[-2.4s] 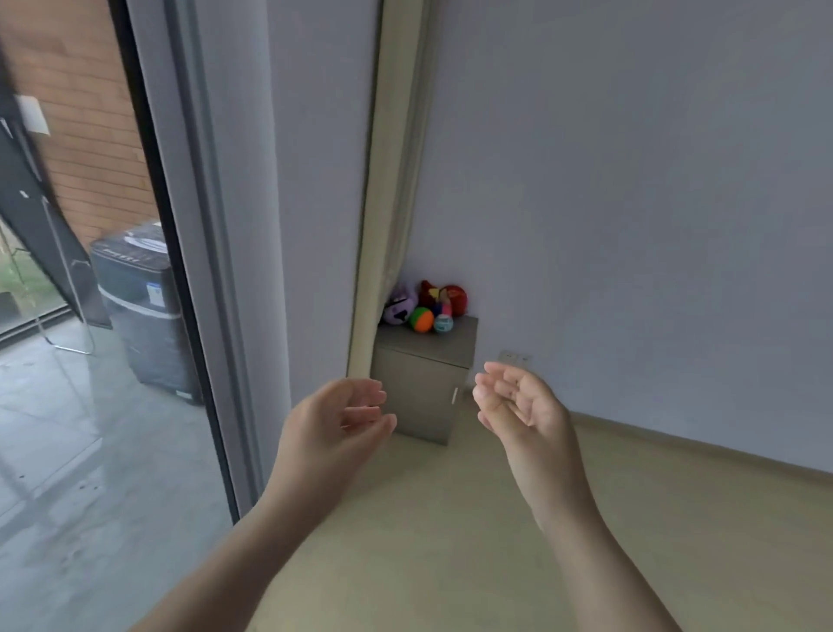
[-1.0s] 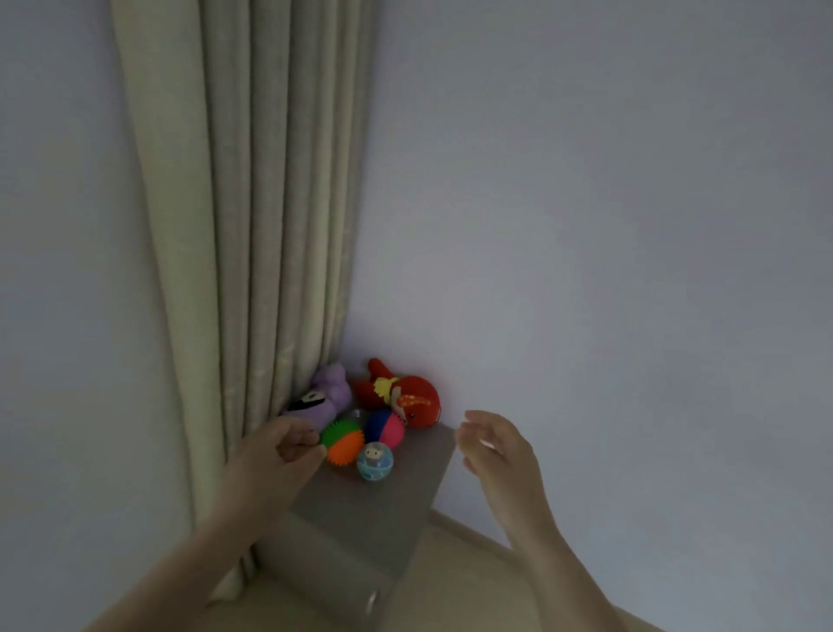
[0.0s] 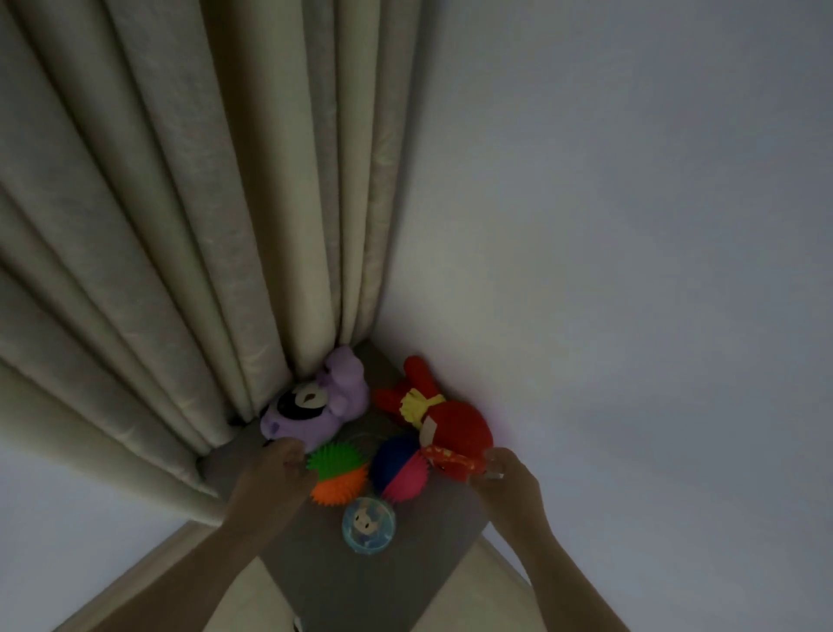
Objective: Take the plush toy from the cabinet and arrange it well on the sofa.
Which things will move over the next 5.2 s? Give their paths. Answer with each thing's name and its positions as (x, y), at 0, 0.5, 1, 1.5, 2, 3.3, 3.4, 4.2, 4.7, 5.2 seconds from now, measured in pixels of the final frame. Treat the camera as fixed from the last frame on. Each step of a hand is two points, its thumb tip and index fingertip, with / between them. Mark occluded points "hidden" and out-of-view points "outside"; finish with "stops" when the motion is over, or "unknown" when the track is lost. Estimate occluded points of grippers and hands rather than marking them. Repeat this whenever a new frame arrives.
purple plush toy: (316, 401) (313, 404) (309, 409) (319, 406) (320, 404) outside outside hidden hidden hidden
red plush toy with yellow scarf: (437, 422) (433, 421) (429, 424) (443, 408) (449, 411) outside outside hidden hidden hidden
left hand: (310, 474)/(293, 473) (377, 397)/(343, 371) (328, 405)/(328, 404) (340, 404)/(333, 399) (350, 384)/(342, 375) unknown
right hand: (474, 476)/(480, 456) (447, 454)/(472, 415) (449, 447)/(471, 411) (464, 428)/(489, 398) (467, 431)/(492, 403) outside outside unknown

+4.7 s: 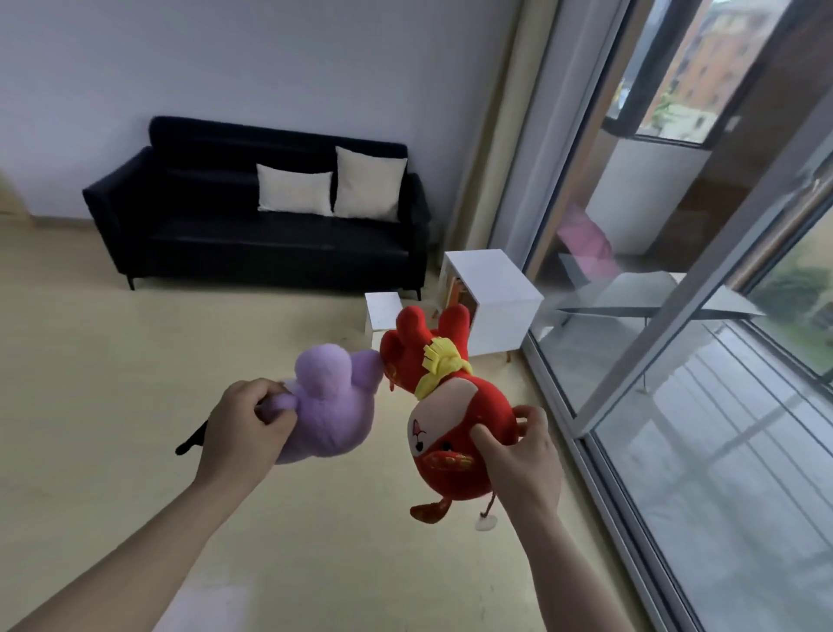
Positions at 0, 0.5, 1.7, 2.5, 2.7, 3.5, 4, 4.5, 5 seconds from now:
purple plush toy: (321, 407) (256, 261) (184, 144) (177, 118) (176, 119) (178, 150) (188, 181) (191, 194) (190, 186)
red plush toy with yellow scarf: (446, 405) (342, 260) (240, 151) (225, 132) (223, 132) (216, 161) (219, 181) (222, 190) (223, 165)
left hand: (285, 408)/(288, 410) (236, 264)/(234, 264) (169, 143)/(168, 139) (168, 117)/(168, 115) (169, 118)/(169, 112) (170, 149)/(174, 149) (178, 181)/(182, 180) (187, 189)/(177, 194) (183, 185)/(180, 183)
right hand: (477, 424)/(508, 407) (355, 268)/(380, 260) (248, 147)/(265, 145) (231, 129)/(245, 127) (228, 129)/(241, 128) (219, 157)/(231, 159) (225, 177)/(235, 176) (221, 187)/(244, 187) (225, 163)/(229, 159)

